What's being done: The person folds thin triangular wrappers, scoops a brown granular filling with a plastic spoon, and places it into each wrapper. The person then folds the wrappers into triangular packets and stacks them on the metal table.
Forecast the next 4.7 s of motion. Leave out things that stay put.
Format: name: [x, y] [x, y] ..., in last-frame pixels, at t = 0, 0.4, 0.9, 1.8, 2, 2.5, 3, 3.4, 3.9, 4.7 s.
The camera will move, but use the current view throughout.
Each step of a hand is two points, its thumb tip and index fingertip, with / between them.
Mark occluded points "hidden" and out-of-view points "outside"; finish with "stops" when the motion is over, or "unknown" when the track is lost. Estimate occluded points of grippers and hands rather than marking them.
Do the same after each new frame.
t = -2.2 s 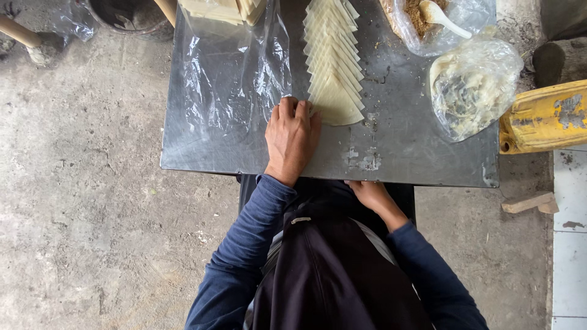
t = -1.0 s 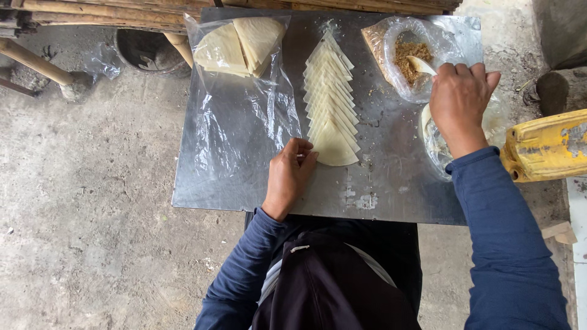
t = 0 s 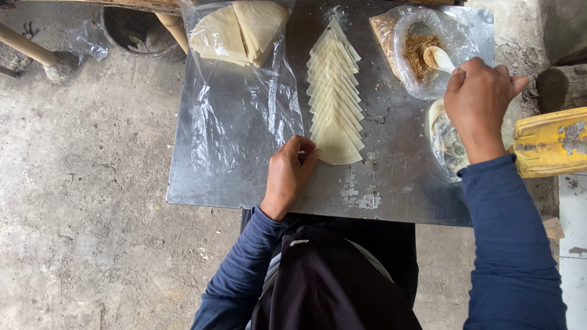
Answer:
white plastic spoon: [448, 65] [442, 67] [385, 116] [342, 150] [355, 144] [433, 65] [427, 67] stops
left hand: [317, 151]/[311, 146] [316, 152]/[310, 146] [315, 149]/[308, 145] [309, 152]/[306, 144] [310, 153]/[306, 144] [310, 150]/[308, 142] [316, 153]/[313, 143] [318, 153]/[315, 140] [319, 154]/[320, 143] [324, 162]/[325, 148]
right hand: [462, 78]/[460, 86] [453, 74]/[451, 81] [402, 122]/[398, 125] [368, 157]/[364, 149] [376, 155]/[378, 149] [454, 85]/[458, 73] [355, 159]/[350, 151] [341, 155]/[334, 148] [337, 157]/[333, 148] [335, 158]/[334, 150]

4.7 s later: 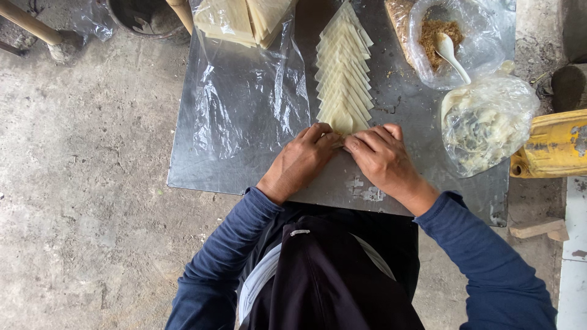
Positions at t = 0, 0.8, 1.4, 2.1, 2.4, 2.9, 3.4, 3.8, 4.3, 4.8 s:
thin triangular pastry wrapper: [341, 135] [342, 141] [342, 138] [341, 138] [341, 137] [340, 132] [342, 128] [343, 121] stops
left hand: [335, 153]/[336, 138] [335, 145]/[330, 137] [339, 147]/[333, 142] [337, 143]/[331, 136] [335, 138]/[330, 133] [335, 132]/[329, 126] [332, 130]/[333, 120] [333, 124]/[333, 114] [330, 131]/[333, 119] [332, 125]/[332, 115]
right hand: [347, 148]/[346, 141] [350, 147]/[352, 134] [347, 150]/[345, 141] [342, 151]/[345, 142] [346, 144]/[346, 136] [346, 142]/[346, 130] [350, 139]/[347, 126] [352, 127]/[349, 119] [362, 133]/[350, 108] [347, 128]/[346, 117]

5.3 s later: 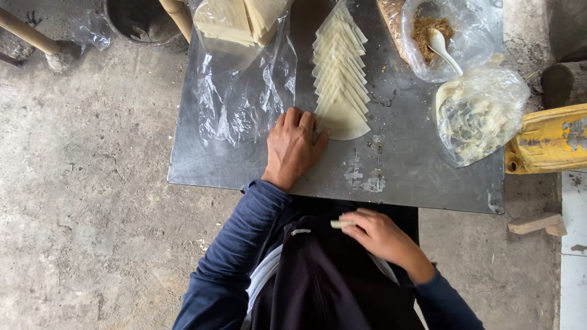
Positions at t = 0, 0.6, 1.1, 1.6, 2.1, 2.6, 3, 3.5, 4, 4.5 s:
white plastic spoon: [442, 50] [442, 50] [441, 54] [439, 59] [437, 63] [350, 119] [350, 118] [382, 99] [446, 49] [446, 49]
left hand: [325, 132]/[312, 126] [322, 126]/[315, 121] [323, 125]/[315, 120] [323, 127]/[317, 122] [323, 125]/[317, 119] [318, 124]/[314, 118] [317, 124]/[314, 117] [319, 122]/[314, 115] [320, 123]/[318, 114] [325, 129]/[323, 121]
right hand: [346, 229]/[344, 218] [364, 256]/[354, 240] [442, 65]/[454, 70] [449, 67]/[447, 73] [452, 74]/[450, 74] [373, 132]/[370, 125] [373, 129]/[371, 125] [403, 117]/[406, 107] [412, 96]/[414, 89] [360, 133]/[357, 127]

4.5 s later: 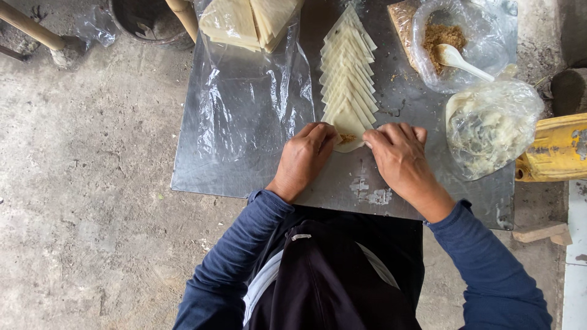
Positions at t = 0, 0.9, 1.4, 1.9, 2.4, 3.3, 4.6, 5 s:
left hand: [333, 140]/[331, 132] [335, 145]/[339, 133] [339, 151]/[341, 133] [337, 146]/[336, 137] [341, 146]/[339, 137] [340, 141]/[336, 132] [339, 135]/[340, 119] [340, 132]/[338, 122]
right hand: [369, 144]/[366, 138] [351, 154]/[351, 141] [354, 143]/[351, 136] [354, 146]/[355, 143] [349, 158]/[350, 150] [346, 152]/[349, 140] [354, 133]/[353, 128] [355, 135]/[355, 130]

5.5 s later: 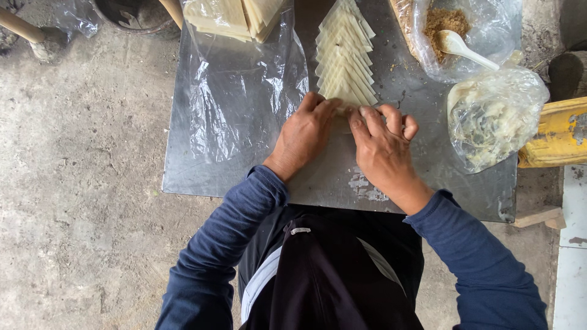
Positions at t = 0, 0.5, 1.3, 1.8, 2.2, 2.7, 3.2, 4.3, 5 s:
white plastic spoon: [463, 50] [463, 50] [463, 50] [463, 50] [463, 50] [464, 50] [462, 55] [359, 153] [362, 158]
thin triangular pastry wrapper: [346, 109] [355, 101] [362, 220] hidden hidden hidden hidden hidden hidden
thin triangular pastry wrapper: [341, 125] [341, 125] [341, 125] [341, 125] [347, 122] [346, 121] [377, 135] [342, 152] [342, 152]
left hand: [333, 114]/[339, 100] [322, 119]/[319, 111] [325, 125]/[315, 119] [327, 122]/[320, 106] [326, 120]/[320, 105] [323, 117]/[319, 105] [374, 108]/[370, 99] [316, 155]/[315, 145] [313, 152]/[311, 145]
right hand: [359, 129]/[352, 112] [377, 110]/[360, 79] [374, 222]/[360, 213] [341, 186]/[342, 175] [415, 210]/[410, 191] [475, 69]/[479, 65] [474, 68]/[472, 71] [381, 158]/[379, 153] [390, 164]/[385, 157]

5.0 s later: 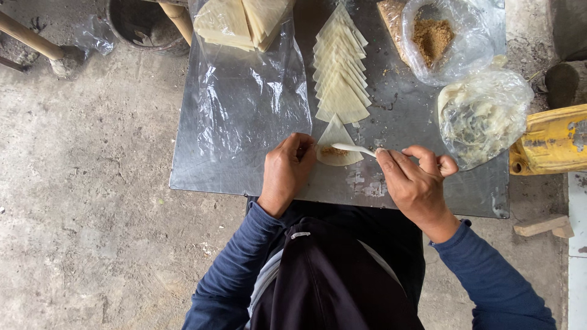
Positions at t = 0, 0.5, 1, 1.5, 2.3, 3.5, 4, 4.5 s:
white plastic spoon: [356, 148] [457, 64] [438, 51] stops
thin triangular pastry wrapper: [338, 147] [338, 147] [336, 143] [342, 148] [341, 141] [341, 138] stops
left hand: [311, 147]/[309, 141] [311, 149]/[310, 142] [320, 152]/[318, 141] [331, 155]/[329, 146] [335, 168]/[337, 152] [333, 143]/[330, 134] stops
right hand: [384, 158]/[379, 151] [480, 91]/[478, 87] [361, 163]/[356, 151] [366, 166]/[358, 157] [345, 169]/[345, 156] [345, 155]/[344, 145] [339, 156]/[344, 145] [343, 150]/[343, 142]

